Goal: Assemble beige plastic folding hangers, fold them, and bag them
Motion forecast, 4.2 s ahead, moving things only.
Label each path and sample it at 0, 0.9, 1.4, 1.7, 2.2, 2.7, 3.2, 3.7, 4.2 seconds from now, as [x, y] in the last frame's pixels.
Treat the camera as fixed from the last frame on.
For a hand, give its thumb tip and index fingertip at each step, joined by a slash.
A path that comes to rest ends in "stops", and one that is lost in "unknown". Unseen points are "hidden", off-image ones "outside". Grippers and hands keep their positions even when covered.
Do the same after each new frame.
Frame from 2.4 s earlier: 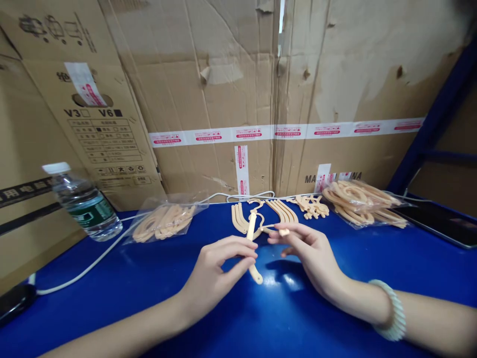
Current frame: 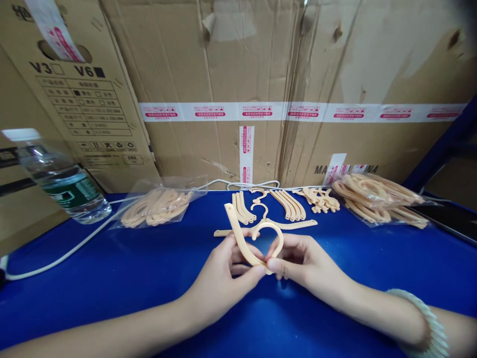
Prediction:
beige plastic hanger hook: [277, 233] [261, 228] [258, 226] [252, 228] [249, 239] [252, 254] [256, 248] [255, 225] [271, 197]
beige plastic hanger arm: [241, 242] [238, 237] [234, 235] [227, 235] [226, 241] [233, 251] [233, 249] [231, 234] [232, 222]
beige plastic hanger arm: [283, 204] [282, 199] [294, 192] [281, 209] [282, 228] [285, 238] [280, 239] [294, 230] [290, 230]
left hand: [266, 265]/[257, 240] [269, 267]/[256, 254] [268, 261]/[253, 250] [266, 260]/[247, 253] [263, 264]/[256, 259] [270, 275]/[263, 270] [270, 274]/[260, 271] [263, 263]/[251, 251] [224, 220]/[219, 214]
right hand: [264, 268]/[271, 268] [286, 215]/[279, 217] [309, 188]/[301, 188] [298, 213]/[296, 208] [272, 258]/[271, 241] [271, 260]/[270, 251] [268, 270]/[273, 264] [276, 264]/[279, 248] [303, 232]/[302, 230]

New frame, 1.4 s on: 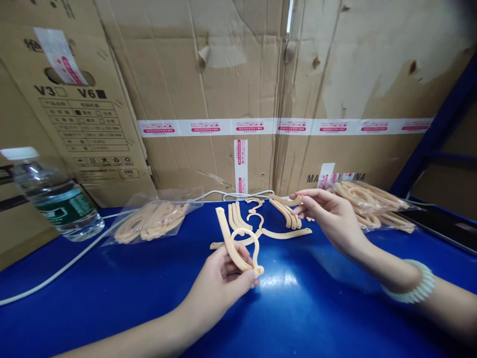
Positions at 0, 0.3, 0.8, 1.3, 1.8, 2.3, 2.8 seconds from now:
beige plastic hanger hook: [253, 237] [246, 239] [244, 250] [248, 266] [251, 260] [249, 236] [265, 208]
beige plastic hanger arm: [230, 247] [223, 247] [222, 253] [229, 263] [229, 261] [226, 246] [228, 233]
beige plastic hanger arm: [287, 202] [275, 219] [277, 238] [279, 248] [275, 250] [288, 240] [285, 240]
left hand: [264, 273]/[249, 262] [262, 271]/[243, 265] [259, 275]/[252, 271] [266, 287]/[259, 282] [266, 286]/[256, 283] [259, 275]/[247, 263] [220, 232]/[215, 226]
right hand: [300, 198]/[293, 198] [290, 223]/[289, 218] [267, 269]/[266, 252] [266, 272]/[266, 262] [264, 282]/[268, 275] [271, 275]/[274, 258] [298, 241]/[297, 240]

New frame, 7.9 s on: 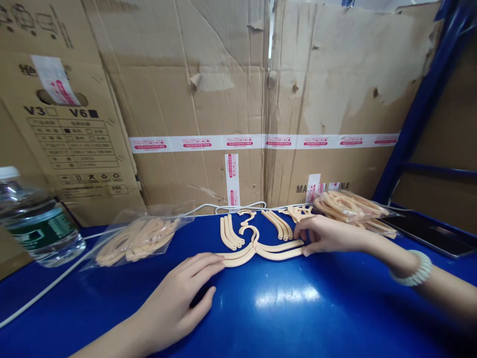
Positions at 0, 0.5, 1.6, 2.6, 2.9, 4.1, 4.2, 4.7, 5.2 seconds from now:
beige plastic hanger arm: [233, 263] [234, 264] [233, 277] stops
beige plastic hanger hook: hidden hidden hidden [245, 213] [245, 214] [267, 250] [265, 253] [281, 242] [271, 253]
beige plastic hanger arm: [232, 230] [232, 230] [232, 230] [232, 233] [231, 234] [231, 275] [227, 276] [224, 282] [223, 296]
left hand: [209, 287]/[230, 268] [209, 284]/[228, 271] [207, 257]/[218, 253] [220, 244]/[230, 246] [223, 244]/[230, 246] [241, 278]/[229, 240] [241, 279]/[216, 231] [244, 291]/[236, 289] [246, 298]/[241, 311]
right hand: [303, 255]/[297, 243] [301, 251]/[302, 242] [308, 238]/[313, 236] [249, 219]/[247, 213] [244, 218]/[244, 213] [281, 251]/[271, 252] [279, 254]/[271, 254] [268, 275]/[268, 273] [265, 285]/[266, 287]

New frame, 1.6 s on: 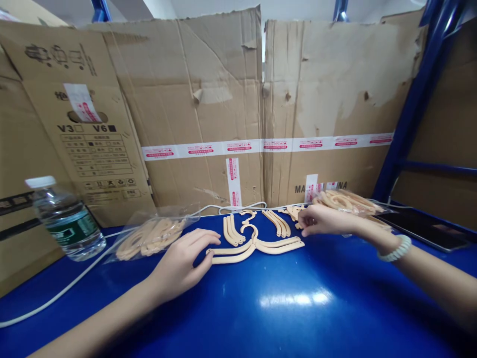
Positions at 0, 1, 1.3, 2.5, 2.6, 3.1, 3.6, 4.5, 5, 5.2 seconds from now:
beige plastic hanger hook: hidden [246, 212] [246, 214] [262, 243] [260, 245] [274, 236] [266, 245] [270, 249] [267, 253] [265, 253]
beige plastic hanger arm: [234, 229] [233, 231] [233, 231] [231, 264] [228, 265] [225, 270] [224, 280] [228, 283] [228, 270] [231, 267]
left hand: [211, 250]/[220, 247] [222, 240]/[231, 242] [225, 240]/[232, 242] [239, 266]/[229, 235] [239, 266]/[218, 228] [242, 277]/[235, 276] [244, 283]/[240, 293] [245, 286]/[244, 296] [245, 276]/[239, 262] [251, 286]/[245, 257]
right hand: [302, 234]/[307, 232] [250, 218]/[248, 212] [245, 217]/[244, 213] [273, 242]/[266, 245] [271, 245]/[266, 247] [262, 263]/[264, 263] [259, 271]/[261, 274] [256, 277]/[265, 276] [253, 282]/[264, 280] [251, 287]/[261, 286]

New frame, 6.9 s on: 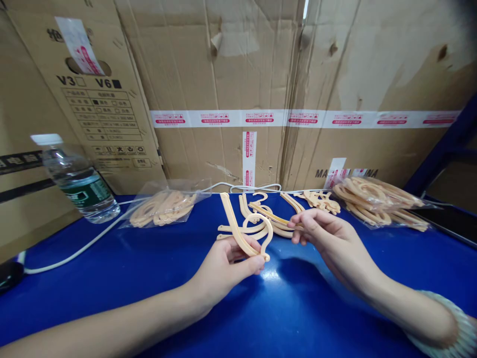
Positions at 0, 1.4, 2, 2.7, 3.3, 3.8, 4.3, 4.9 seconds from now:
beige plastic hanger arm: [227, 237] [227, 237] [227, 237] [227, 237] [227, 237] [249, 234] stops
beige plastic hanger arm: [284, 234] [284, 234] [284, 234] [284, 234] [284, 234] [297, 231] stops
beige plastic hanger hook: [267, 225] [262, 243] [270, 227] [270, 201] [271, 215] stops
beige plastic hanger arm: [237, 233] [241, 239] [239, 237] [238, 231] [243, 243] [244, 242] stops
beige plastic hanger arm: [277, 219] [296, 241] [298, 232] [299, 228] [296, 242] stops
left hand: [270, 262]/[261, 255] [272, 272]/[267, 264] [271, 265]/[264, 258] [229, 231]/[225, 226] [231, 241]/[231, 241] [235, 240]/[238, 241] [236, 240]/[240, 242] [235, 239]/[244, 231]
right hand: [301, 217]/[294, 225] [279, 265]/[276, 255] [275, 264]/[275, 253] [321, 227]/[320, 222] [314, 240]/[319, 236] [309, 238]/[302, 223] [314, 238]/[320, 236] [312, 238]/[305, 223]

